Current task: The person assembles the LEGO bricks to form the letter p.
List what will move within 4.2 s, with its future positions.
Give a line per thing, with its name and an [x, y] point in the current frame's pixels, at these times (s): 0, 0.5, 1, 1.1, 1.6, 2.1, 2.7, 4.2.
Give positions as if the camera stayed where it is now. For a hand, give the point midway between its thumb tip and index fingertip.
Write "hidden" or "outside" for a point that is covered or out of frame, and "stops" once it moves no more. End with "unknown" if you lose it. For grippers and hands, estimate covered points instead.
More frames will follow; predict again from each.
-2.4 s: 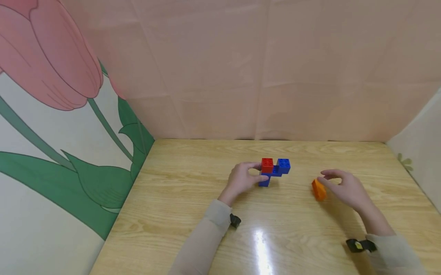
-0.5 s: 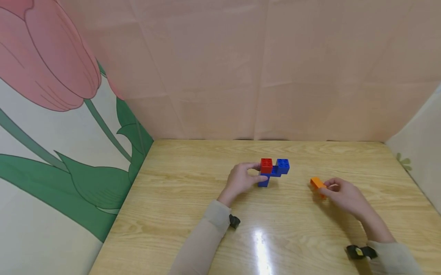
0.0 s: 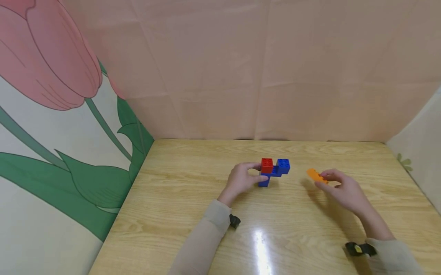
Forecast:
long orange LEGO brick: [317, 178] [311, 165] [300, 156] [298, 155] [284, 155] [275, 159] stops
right hand: [326, 180] [321, 167] [311, 159] [308, 159] [295, 159] [286, 163] [284, 161] [282, 160]

